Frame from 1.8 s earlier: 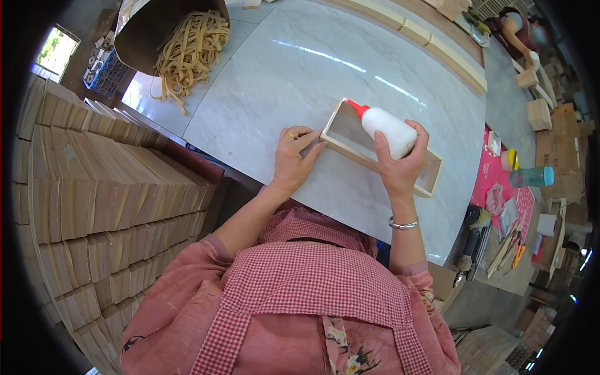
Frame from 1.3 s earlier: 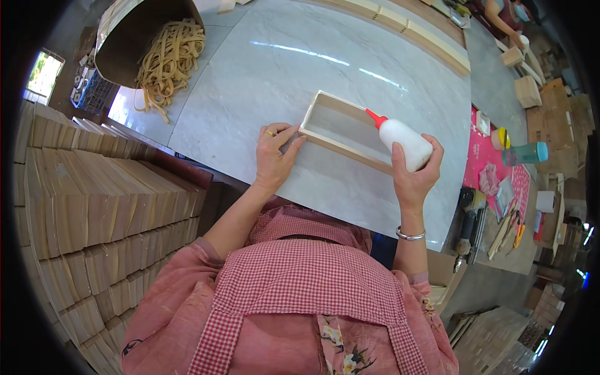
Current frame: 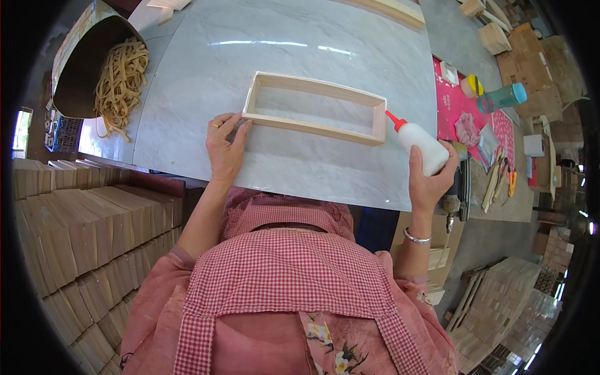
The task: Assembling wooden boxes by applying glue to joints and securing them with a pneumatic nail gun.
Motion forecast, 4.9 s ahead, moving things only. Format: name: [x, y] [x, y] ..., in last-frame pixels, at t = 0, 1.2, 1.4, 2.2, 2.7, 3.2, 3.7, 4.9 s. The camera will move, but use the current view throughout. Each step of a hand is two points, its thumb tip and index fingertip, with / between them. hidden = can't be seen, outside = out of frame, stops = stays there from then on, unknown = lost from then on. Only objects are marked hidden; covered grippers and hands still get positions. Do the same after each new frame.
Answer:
white glue bottle with red nozzle: [421, 147] [301, 136] [315, 139] [386, 168] [413, 178] [432, 166] [457, 107] [450, 99]
right hand: [414, 150]/[440, 142] [294, 145]/[321, 120] [309, 149]/[338, 125] [381, 174]/[409, 162] [409, 181]/[432, 174] [430, 169]/[445, 171] [454, 105]/[467, 117] [472, 183]/[475, 188]

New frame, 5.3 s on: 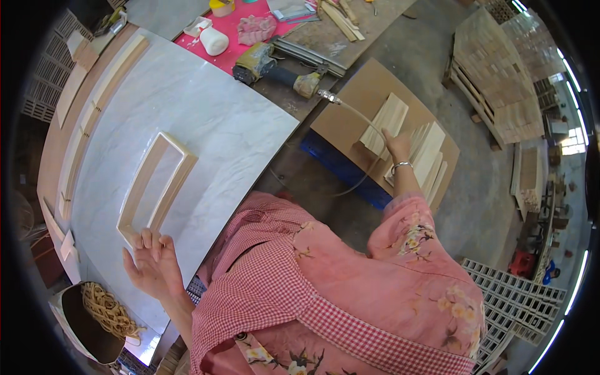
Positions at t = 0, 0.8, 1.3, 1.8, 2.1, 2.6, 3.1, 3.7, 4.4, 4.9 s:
rectangular wooden box frame: [156, 187] [156, 187] [156, 187] [156, 187] [156, 187] [156, 187] [156, 187] [156, 187] [166, 207] [159, 198]
thin rectangular wooden panel: [384, 123] [410, 34] [139, 195] [146, 185] [145, 193] [147, 195] [151, 197] [154, 189] [161, 200] [159, 194]
left hand: [124, 248]/[136, 250] [153, 249]/[156, 246] [152, 254]/[143, 252] [154, 246]/[146, 243] [151, 246]/[144, 244] [148, 248]/[144, 246] [147, 250]/[144, 247] [147, 252]/[142, 249] [153, 268]/[149, 267] [170, 220]/[152, 218]
right hand: [383, 129]/[397, 136] [386, 72]/[396, 66] [176, 165]/[128, 158] [180, 150]/[134, 149] [182, 158]/[135, 155] [184, 161]/[143, 156] [186, 163]/[146, 158] [209, 146]/[200, 141] [207, 157]/[205, 157] [185, 150]/[186, 148]

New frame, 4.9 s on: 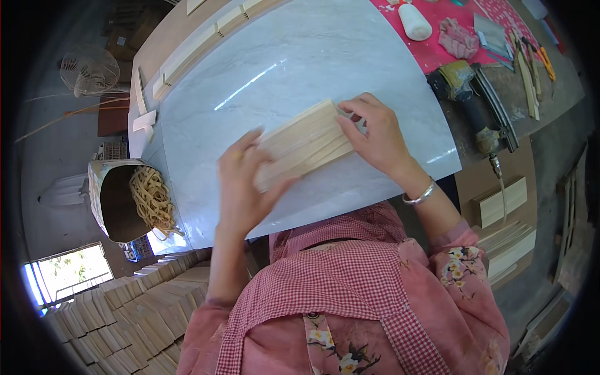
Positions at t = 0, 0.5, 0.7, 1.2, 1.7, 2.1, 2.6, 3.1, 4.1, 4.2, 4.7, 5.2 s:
rectangular wooden box frame: [288, 150] [280, 155] [278, 155] [272, 147] [278, 148] [281, 148] [281, 148] [282, 150] [286, 147] [285, 147] [261, 154] [275, 135]
thin rectangular wooden panel: [288, 145] [278, 152] [275, 152] [269, 145] [277, 146] [280, 145] [280, 146] [282, 147] [286, 145] [285, 146] [256, 153] [271, 133]
yellow and black pneumatic nail gun: [470, 100] [470, 100] [470, 100] [464, 88] [414, 98] [365, 113] [363, 104] [342, 91] [312, 57] [307, 55] [322, 87] [317, 120]
left hand: [287, 179]/[269, 168] [333, 160]/[317, 142] [328, 150]/[311, 134] [320, 128]/[300, 121] [324, 126]/[306, 117] [325, 124]/[308, 116] [324, 126]/[310, 114] [323, 125]/[311, 108] [329, 126]/[314, 108] [330, 127]/[312, 109] [248, 192]/[234, 173] [268, 174]/[251, 158]
right hand: [345, 123]/[346, 120] [334, 116]/[334, 109] [350, 112]/[350, 101] [471, 109]/[480, 94] [420, 110]/[432, 105] [380, 128]/[395, 125] [371, 123]/[389, 124] [356, 106]/[375, 107] [329, 73]/[354, 68] [326, 71]/[350, 66] [342, 101]/[361, 93] [339, 135]/[354, 121]

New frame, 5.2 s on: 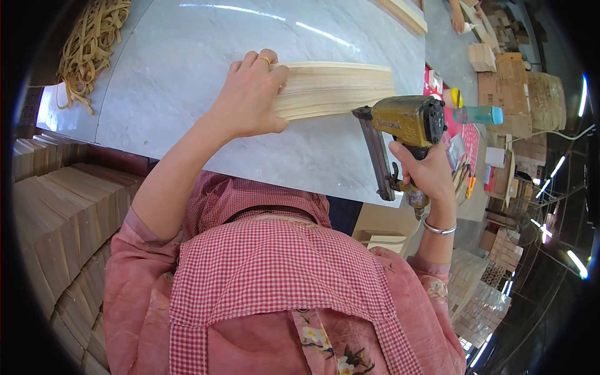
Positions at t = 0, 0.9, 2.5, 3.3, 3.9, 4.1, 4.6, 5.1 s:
rectangular wooden box frame: [328, 93] [320, 91] [314, 88] [313, 89] [324, 96] [324, 97] [339, 80] [235, 51]
thin rectangular wooden panel: [328, 89] [324, 86] [318, 84] [314, 87] [326, 93] [326, 94] [343, 71] [234, 54]
yellow and black pneumatic nail gun: [405, 130] [355, 139] [341, 64] [388, 65] [400, 70] [400, 71] [446, 141] [424, 160]
left hand: [275, 114]/[276, 87] [276, 121]/[267, 93] [279, 106]/[254, 82] [295, 106]/[277, 81] [331, 116]/[330, 89] [330, 116]/[329, 88] [322, 81]/[322, 60] [198, 64]/[221, 62]
right hand: [394, 145]/[400, 143] [343, 161]/[353, 151] [333, 92]/[350, 87] [381, 81]/[390, 87] [392, 87]/[399, 93] [391, 87]/[399, 93] [436, 153]/[441, 148] [423, 173]/[436, 166]

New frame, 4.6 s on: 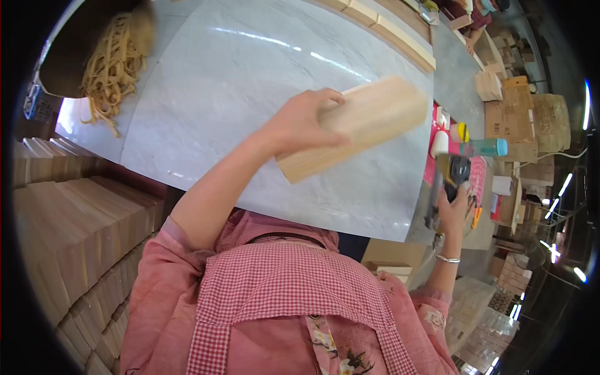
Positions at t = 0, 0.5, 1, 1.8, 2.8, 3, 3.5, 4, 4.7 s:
rectangular wooden box frame: [352, 129] [259, 96] [232, 113] hidden hidden hidden hidden hidden hidden
thin rectangular wooden panel: [356, 122] [258, 99] [235, 119] hidden hidden hidden hidden hidden hidden
yellow and black pneumatic nail gun: [451, 179] [431, 196] [435, 203] stops
long grooved wooden strip: [367, 16] [367, 16] [367, 16] [367, 16] [367, 16] [367, 16] [367, 16] [357, 12] [364, 135]
left hand: [337, 131]/[338, 108] [224, 105]/[245, 104] [232, 175]/[236, 160] unknown
right hand: [441, 191]/[446, 186] [430, 208]/[442, 201] [372, 169]/[378, 156] [320, 158]/[318, 148] [317, 177]/[315, 168] [309, 192]/[311, 182] [371, 95]/[382, 73] [387, 46]/[389, 33] [397, 192]/[405, 172]

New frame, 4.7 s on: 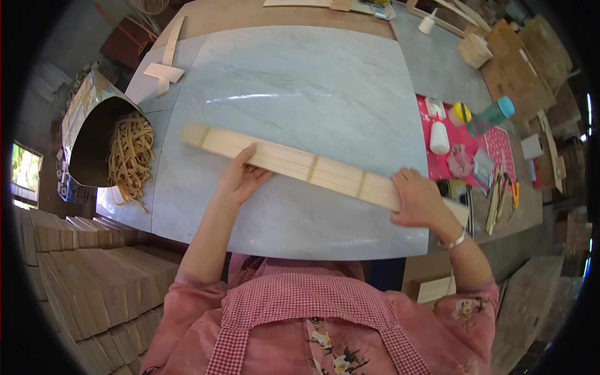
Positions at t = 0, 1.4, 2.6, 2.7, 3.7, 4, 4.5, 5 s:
long grooved wooden strip: [317, 175] [308, 122] stops
long grooved wooden strip with dark knot: [317, 173] [314, 158] [315, 144] stops
long grooved wooden strip: [317, 172] [313, 155] [312, 164] [312, 164] [312, 164] [312, 164] [317, 164] [319, 165]
long grooved wooden strip: [317, 171] [313, 154] [313, 187] [313, 187] [313, 187] [313, 187] [317, 188] [318, 190]
long grooved wooden strip: [321, 169] [315, 152] [313, 229] [313, 237] [318, 212] stops
left hand: [254, 145]/[260, 148] [209, 157]/[213, 133] [213, 226]/[206, 203] [213, 231]/[208, 209] [181, 193]/[167, 182] [178, 188]/[165, 179] [188, 170]/[174, 164] [185, 152]/[175, 148]
right hand: [395, 207]/[397, 184] [374, 161]/[372, 143] [369, 238]/[379, 220] [367, 245]/[376, 230] [427, 203]/[428, 202] [429, 196]/[431, 196] [427, 179]/[431, 179] [421, 164]/[427, 161]

